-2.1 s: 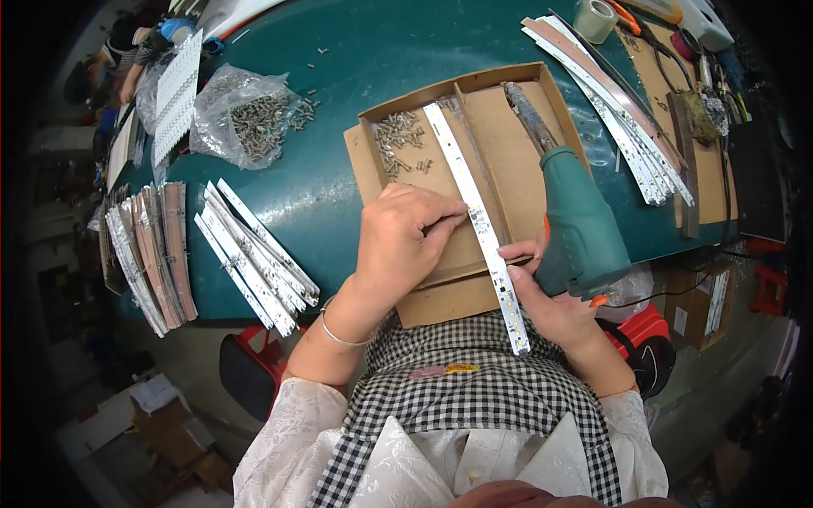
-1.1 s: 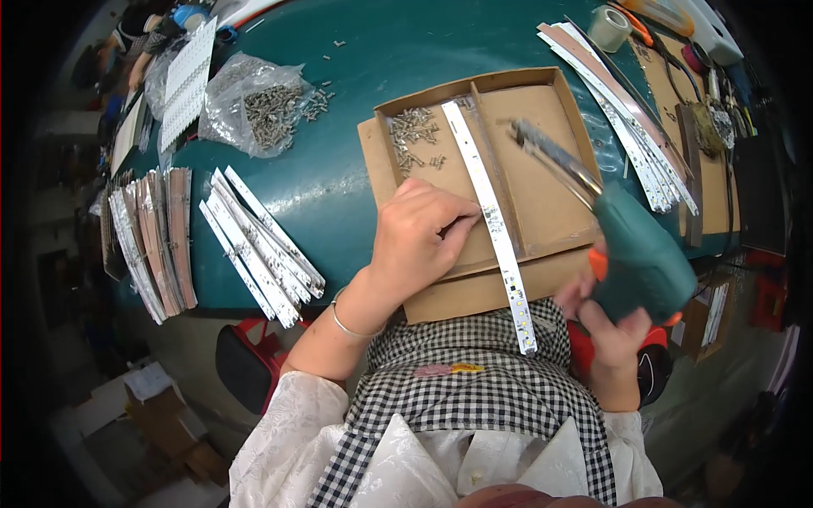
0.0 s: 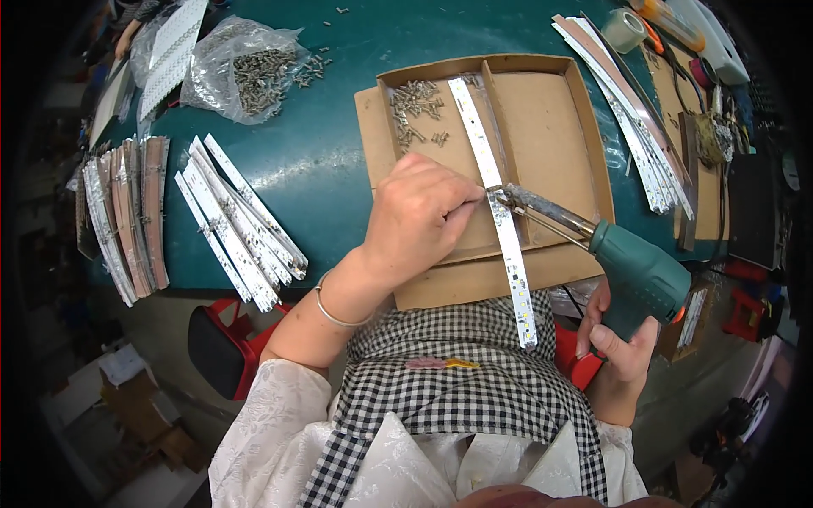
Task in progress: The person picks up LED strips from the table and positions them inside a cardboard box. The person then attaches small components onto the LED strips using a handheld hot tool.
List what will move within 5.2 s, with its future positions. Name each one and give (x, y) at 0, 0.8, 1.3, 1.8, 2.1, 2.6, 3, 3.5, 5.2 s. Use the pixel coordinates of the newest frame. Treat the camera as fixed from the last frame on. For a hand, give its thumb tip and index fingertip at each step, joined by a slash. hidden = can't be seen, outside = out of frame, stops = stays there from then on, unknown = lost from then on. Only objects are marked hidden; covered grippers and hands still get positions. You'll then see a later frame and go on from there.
green soldering gun: (629, 263) (706, 269) (697, 141) (688, 142) (688, 141) (683, 130) (695, 147) (733, 241) (580, 141)
white LED strip: (500, 208) (505, 210) (479, 218) (219, 233) (230, 223) hidden hidden hidden hidden
white LED strip: hidden hidden hidden hidden hidden hidden (620, 116) (637, 177) (498, 207)
left hand: (469, 199)/(477, 196) (468, 249)/(491, 233) (492, 320)/(521, 301) (268, 278)/(277, 264) (254, 265)/(264, 252) (259, 252)/(262, 239) (443, 86)/(452, 77) (453, 97)/(445, 94) (483, 219)/(495, 191)
right hand: (597, 330)/(605, 285) (658, 328)/(676, 256) (682, 174)/(712, 152) (682, 172)/(702, 148) (683, 170)/(701, 146) (682, 172)/(695, 144) (665, 188)/(681, 170) (667, 274)/(706, 225) (502, 214)/(521, 181)

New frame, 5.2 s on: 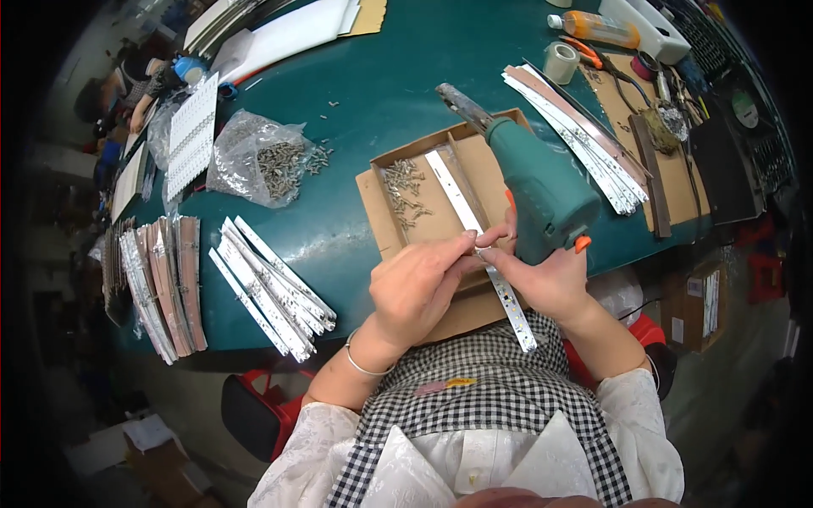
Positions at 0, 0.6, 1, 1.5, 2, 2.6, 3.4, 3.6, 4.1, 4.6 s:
green soldering gun: (536, 178) (543, 171) (530, 184) (523, 189) (521, 186) (572, 202) (603, 262) (604, 258) (604, 253) (624, 245)
left hand: (472, 259)/(471, 234) (439, 243)/(448, 228) (470, 263)/(471, 254) (460, 241)/(464, 232) (461, 242)/(464, 233) (464, 244)/(465, 235) (460, 240)/(466, 235) (459, 239)/(466, 234) unknown
right hand: (487, 253)/(496, 223) (500, 238)/(511, 215) (495, 255)/(507, 220) (502, 255)/(518, 209) (500, 253)/(518, 199) (535, 270)/(546, 222) (585, 336)/(588, 285) (586, 331)/(587, 281) (590, 320)/(591, 281) (600, 321)/(606, 260)

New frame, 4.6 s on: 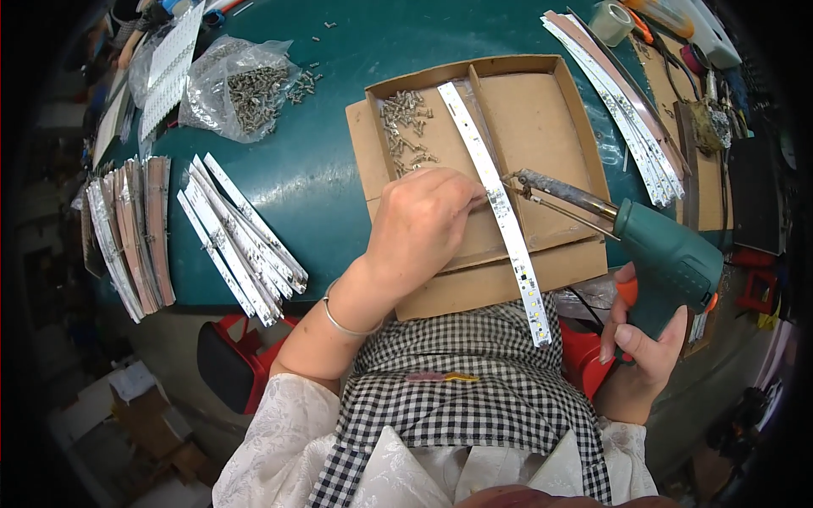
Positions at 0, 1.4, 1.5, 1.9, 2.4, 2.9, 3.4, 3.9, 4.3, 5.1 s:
green soldering gun: (661, 248) (702, 247) (705, 250) (697, 224) (699, 237) (727, 145) (667, 114) (690, 128) (672, 241) (651, 232)
white LED strip: hidden (500, 206) (499, 220) (225, 245) (230, 257) hidden hidden hidden hidden hidden
white LED strip: hidden hidden hidden hidden hidden hidden hidden (625, 103) (546, 207) (497, 226)
right hand: (619, 329)/(634, 257) (655, 316)/(664, 248) (662, 312)/(670, 247) (660, 289)/(663, 222) (656, 301)/(663, 227) (679, 177)/(710, 150) (657, 156)/(688, 122) (664, 174)/(692, 143) (593, 303)/(643, 232) (538, 285)/(599, 210)

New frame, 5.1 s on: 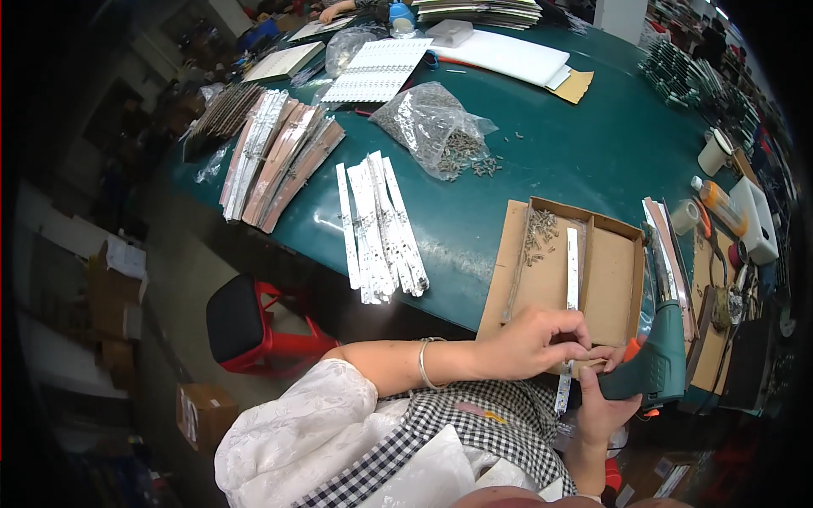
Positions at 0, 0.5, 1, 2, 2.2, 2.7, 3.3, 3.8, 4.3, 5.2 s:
green soldering gun: (663, 349) (668, 345) (655, 330) (646, 339) (667, 375) (647, 388) (649, 387) (665, 386) (664, 386) (692, 385)
small metal component: hidden (593, 360) (559, 295) (566, 312) (566, 313) (566, 309) (566, 310) (566, 310) (567, 309) (572, 305)
left hand: (580, 349)/(581, 342) (582, 362)/(587, 353) (550, 296)/(558, 291) (555, 308)/(562, 306) (553, 308)/(561, 304) (555, 308)/(561, 305) (553, 306)/(558, 305) (556, 306)/(559, 307) (556, 306)/(558, 307) (549, 389)/(574, 382)
right hand: (582, 366)/(636, 330) (588, 361)/(643, 327) (591, 352)/(635, 314) (585, 373)/(618, 330) (621, 402)/(645, 367) (617, 424)/(630, 392) (618, 419)/(624, 397) (631, 425)/(644, 389) (631, 426)/(642, 390) (653, 423)/(666, 380)

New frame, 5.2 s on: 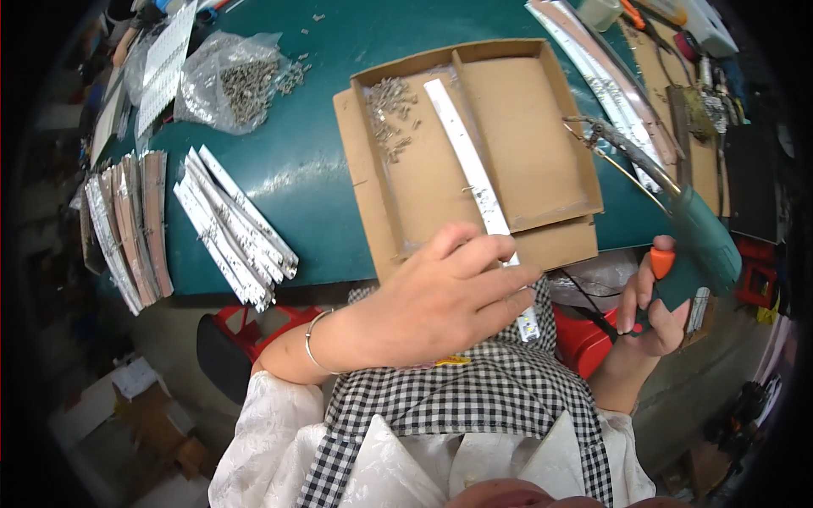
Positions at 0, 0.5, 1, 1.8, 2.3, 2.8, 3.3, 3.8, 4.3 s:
green soldering gun: (696, 237) (678, 132) (658, 77) (717, 165) (626, 211) (592, 213) (611, 212) (623, 198) (580, 174)
white LED strip: (486, 203) (424, 208) (197, 241) hidden hidden hidden hidden hidden hidden
white LED strip: hidden hidden hidden (613, 42) (476, 196) (474, 193) stops
small metal component: (469, 189) (406, 203) hidden hidden hidden hidden hidden hidden hidden
small metal component: hidden hidden hidden hidden hidden hidden hidden (423, 139) (463, 224)
left hand: (493, 316)/(522, 294) (448, 342)/(480, 318) (241, 276)/(250, 263) (268, 277)/(275, 263) (497, 262)/(509, 248) (473, 248)/(480, 235) (399, 122)/(400, 120) (407, 144)/(417, 133) (459, 234)/(460, 209)
right hand: (658, 305)/(657, 230) (638, 165)/(669, 142) (663, 107)/(678, 80) (669, 160)/(693, 131) (547, 265)/(594, 204) (517, 270)/(551, 208) (538, 256)/(576, 200) (543, 248)/(583, 185) (497, 239)/(521, 160)

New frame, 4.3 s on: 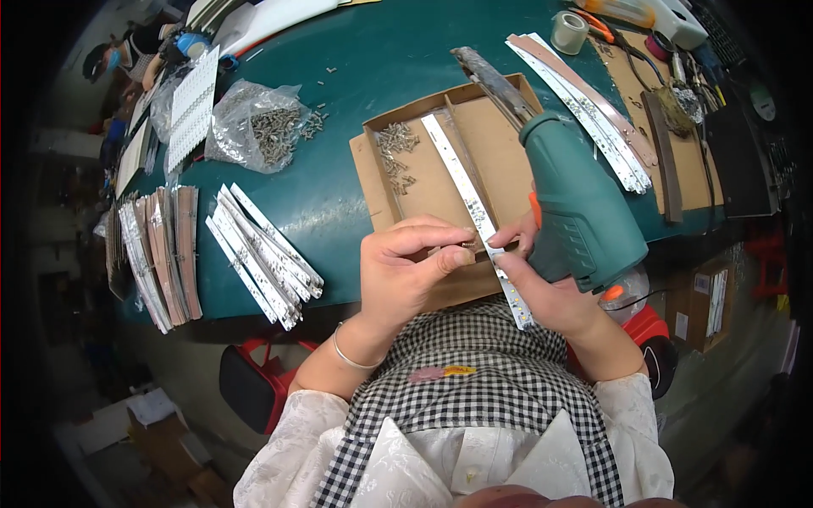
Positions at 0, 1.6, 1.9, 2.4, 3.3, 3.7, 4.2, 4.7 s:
green soldering gun: (572, 193) (564, 189) (547, 191) (613, 211) (614, 239) (615, 238) (630, 232) (661, 213)
small metal component: (471, 246) (468, 207) (469, 207) (469, 206) (472, 204) (471, 205) (472, 206) (461, 204)
left hand: (468, 256)/(468, 234) (456, 210)/(461, 197) (455, 213)/(463, 201) (459, 211)/(462, 203) (459, 211)/(463, 204) (457, 211)/(462, 205) (460, 212)/(464, 205) (452, 216)/(456, 196)
right hand: (504, 260)/(517, 186) (520, 246)/(530, 212) (509, 249)/(519, 215) (564, 276)/(578, 221) (591, 310)/(594, 260) (593, 310)/(596, 265) (605, 303)/(608, 249) (635, 289)/(628, 229)

